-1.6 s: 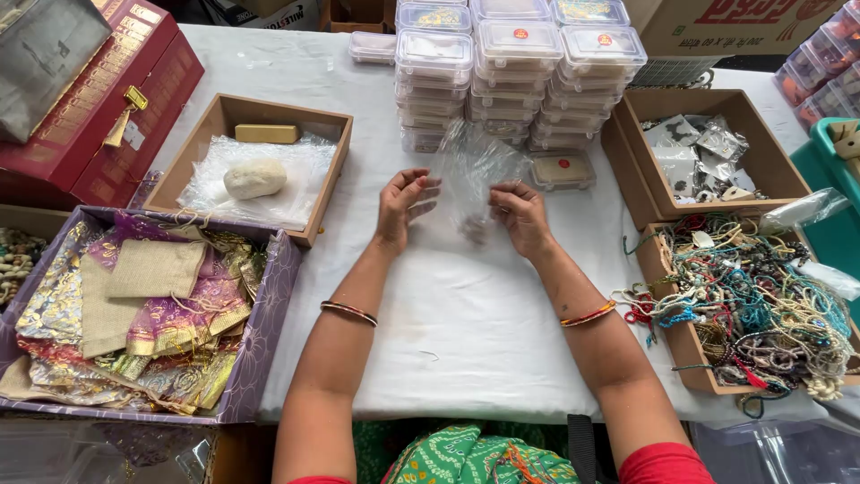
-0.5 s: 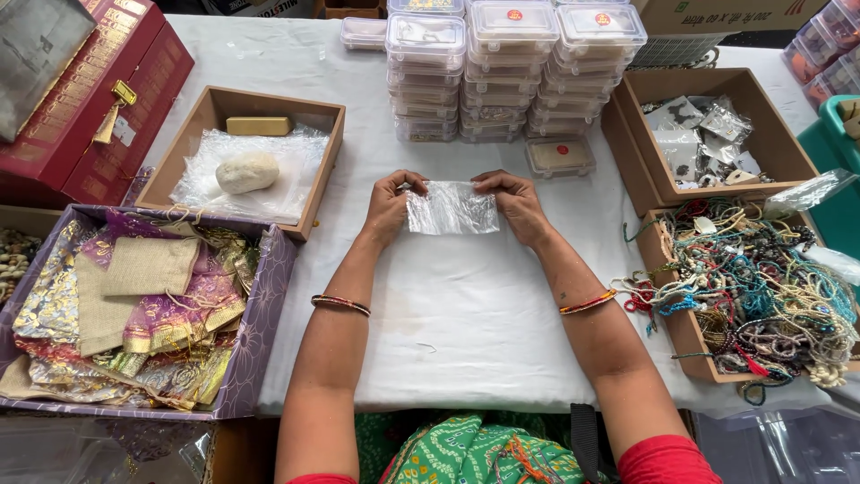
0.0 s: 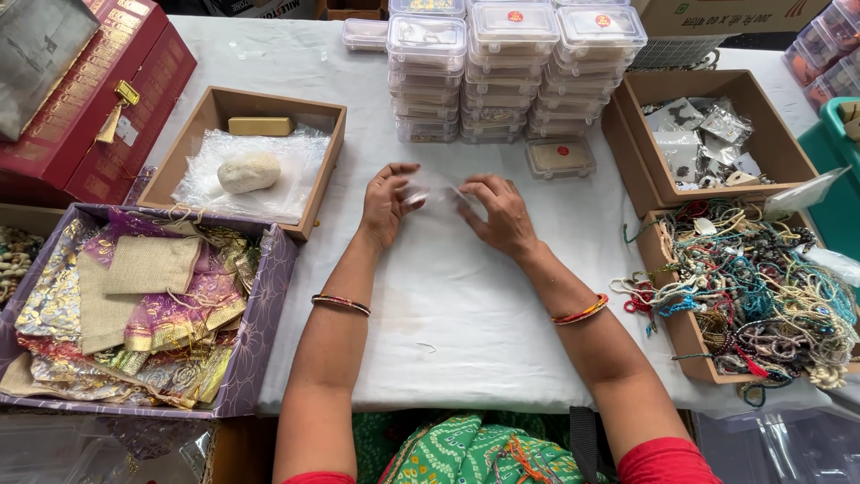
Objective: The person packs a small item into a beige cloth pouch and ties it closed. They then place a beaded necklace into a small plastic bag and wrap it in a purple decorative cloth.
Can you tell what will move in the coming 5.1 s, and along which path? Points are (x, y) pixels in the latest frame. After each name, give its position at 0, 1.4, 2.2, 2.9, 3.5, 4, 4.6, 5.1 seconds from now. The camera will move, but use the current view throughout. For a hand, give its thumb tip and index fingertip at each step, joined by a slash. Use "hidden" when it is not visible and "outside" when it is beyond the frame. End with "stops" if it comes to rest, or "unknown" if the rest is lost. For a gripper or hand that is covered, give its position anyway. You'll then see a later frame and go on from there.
small clear plastic bag with trinket: (438, 199) (456, 186) (450, 191) (452, 201) (450, 204) (449, 191) (443, 183) (453, 183)
left hand: (402, 178)/(414, 167) (440, 197)/(446, 195) (430, 194)/(433, 195) (447, 196)/(441, 195) (433, 196)/(440, 189) (441, 197)/(440, 182) (428, 199)/(426, 191) (461, 203)/(429, 151)
right hand: (457, 219)/(463, 188) (467, 198)/(468, 189) (457, 217)/(454, 194) (466, 196)/(462, 199) (476, 198)/(461, 188) (468, 191)/(461, 190) (463, 194)/(471, 177) (470, 183)/(475, 158)

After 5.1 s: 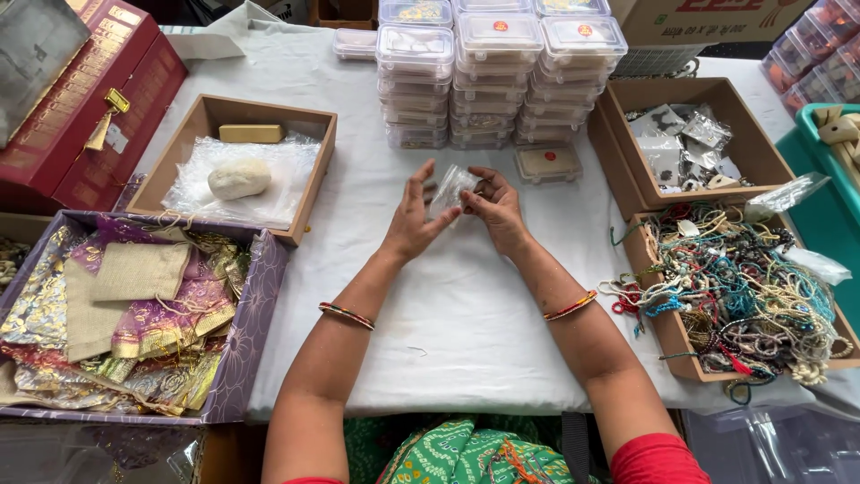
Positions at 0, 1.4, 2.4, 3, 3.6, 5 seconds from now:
small clear plastic bag with trinket: (451, 191) (456, 209) (450, 218) (472, 190) (457, 221) (450, 208)
beige drawstring cloth pouch: (141, 272) (100, 290) (153, 191) (417, 187) (422, 187) (415, 172)
left hand: (459, 211)/(428, 160) (238, 205)/(208, 180) (130, 195)/(120, 194) (443, 212)/(435, 201) (423, 204)/(427, 195) (418, 209)/(432, 186)
right hand: (468, 191)/(472, 167) (474, 199)/(475, 185) (470, 210)/(473, 200) (493, 187)/(499, 180) (473, 216)/(476, 208) (455, 212)/(461, 204)

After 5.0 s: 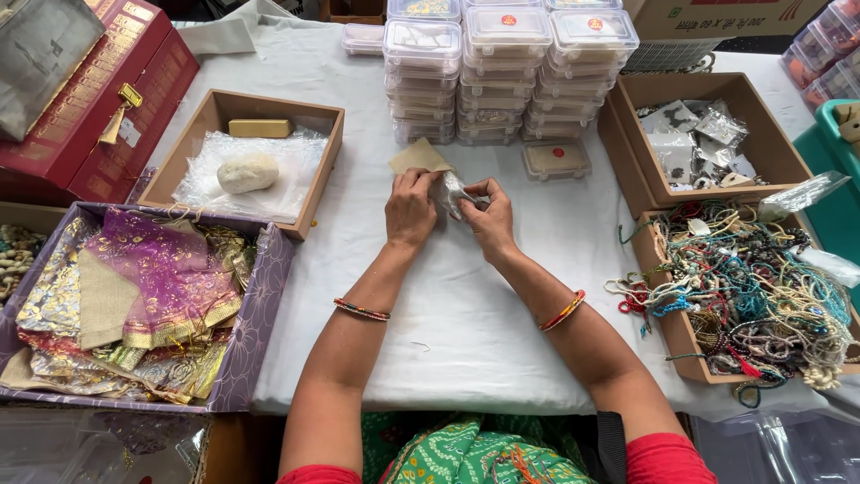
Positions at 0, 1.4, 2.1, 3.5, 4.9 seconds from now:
left hand: (423, 196)/(437, 175) (435, 189)/(434, 183) (417, 173)/(408, 162) (421, 180)/(422, 166) (428, 192)/(427, 173)
right hand: (459, 200)/(465, 192) (473, 188)/(477, 184) (462, 201)/(468, 198) (470, 202)/(470, 191) (464, 194)/(465, 185)

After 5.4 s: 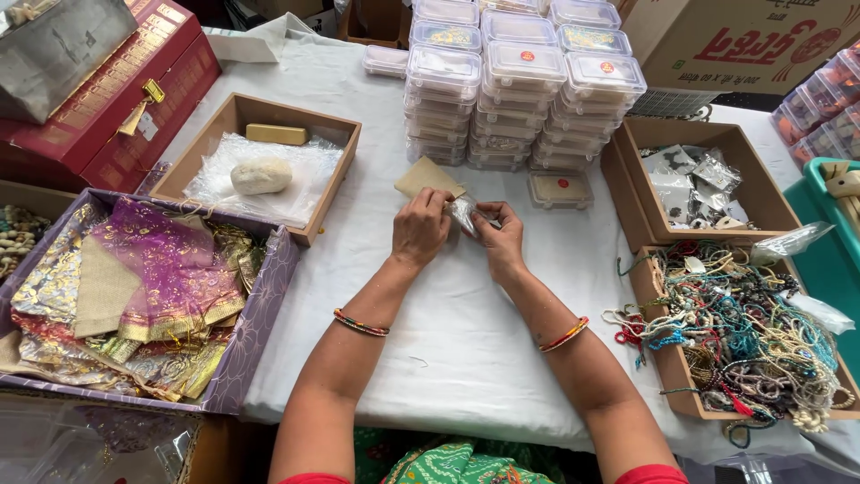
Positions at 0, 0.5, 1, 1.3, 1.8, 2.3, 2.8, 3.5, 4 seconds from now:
small clear plastic bag with trinket: (464, 215) (459, 213) (481, 204) (465, 219) hidden hidden hidden hidden hidden
beige drawstring cloth pouch: (429, 181) (433, 179) (446, 180) (428, 189) (446, 188) (450, 191) (451, 204) (459, 212) (464, 213)
left hand: (442, 212)/(447, 198) (434, 211)/(427, 193) (464, 208)/(453, 219) (438, 191)/(427, 182) (459, 201)/(448, 188) (460, 199)/(457, 196) (447, 191)/(448, 189) (459, 205)/(454, 192) (463, 212)/(460, 195)
right hand: (478, 212)/(478, 205) (473, 214)/(474, 207) (489, 207)/(494, 200) (463, 223)/(472, 204) (465, 221)/(477, 209) (463, 224)/(483, 204) (472, 217)/(477, 199) (477, 222)/(482, 209) (470, 219)/(481, 213)

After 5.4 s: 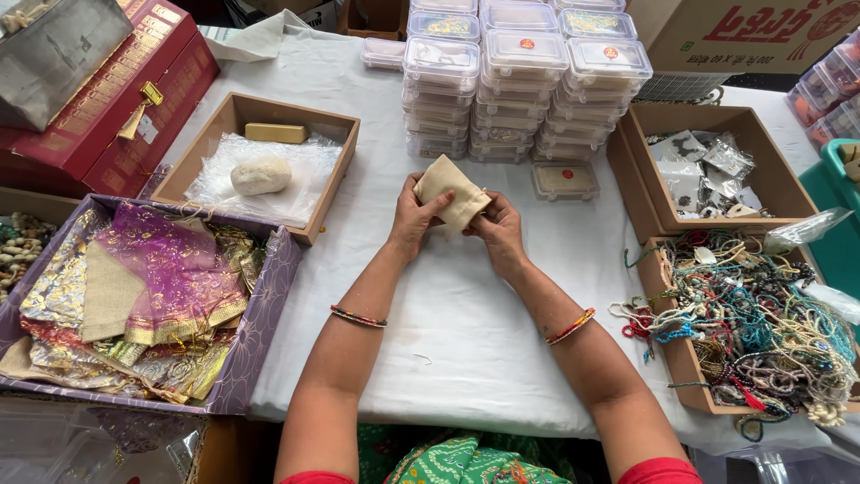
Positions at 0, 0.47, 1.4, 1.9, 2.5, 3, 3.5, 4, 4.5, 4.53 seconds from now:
beige drawstring cloth pouch: (451, 192) (467, 204) (461, 205) stops
left hand: (453, 192)/(436, 177) (460, 212)/(456, 197) (456, 212)/(456, 195) (462, 213)/(460, 197) (454, 205)/(452, 187) (449, 200)/(446, 189) (452, 204)/(449, 188) (464, 206)/(460, 198) stops
right hand: (469, 211)/(472, 192) (481, 203)/(484, 191) (474, 212)/(470, 202) (481, 201)/(487, 197) (464, 212)/(473, 212) (456, 222)/(460, 212) (458, 213)/(467, 200) (460, 216)/(463, 204) stops

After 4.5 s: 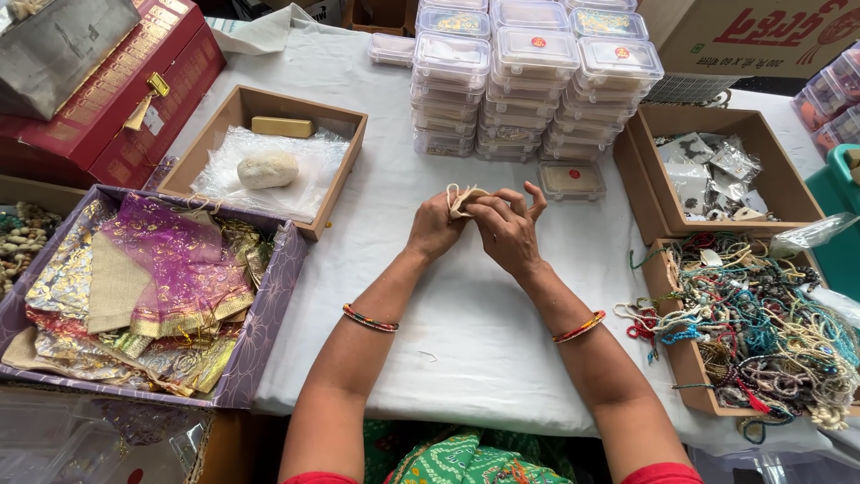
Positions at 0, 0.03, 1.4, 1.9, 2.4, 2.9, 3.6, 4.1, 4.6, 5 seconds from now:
beige drawstring cloth pouch: (464, 202) (462, 200) (470, 201) (468, 202) (472, 218) (482, 211) (498, 209) (491, 208) (479, 208) (481, 216)
left hand: (471, 211)/(471, 198) (470, 210)/(471, 196) (472, 206)/(465, 173) (469, 210)/(471, 183) (471, 210)/(466, 181) (476, 216)/(461, 165) (492, 217)/(479, 187) (479, 205)/(476, 201) (471, 199)/(470, 196) (471, 208)/(472, 205)
right hand: (470, 213)/(467, 206) (469, 214)/(465, 207) (471, 216)/(462, 210) (466, 217)/(465, 209) (477, 213)/(480, 212) (487, 205)/(489, 191) (496, 194)/(498, 196) (492, 197)/(490, 189) (482, 210)/(482, 194) (478, 213)/(480, 201)

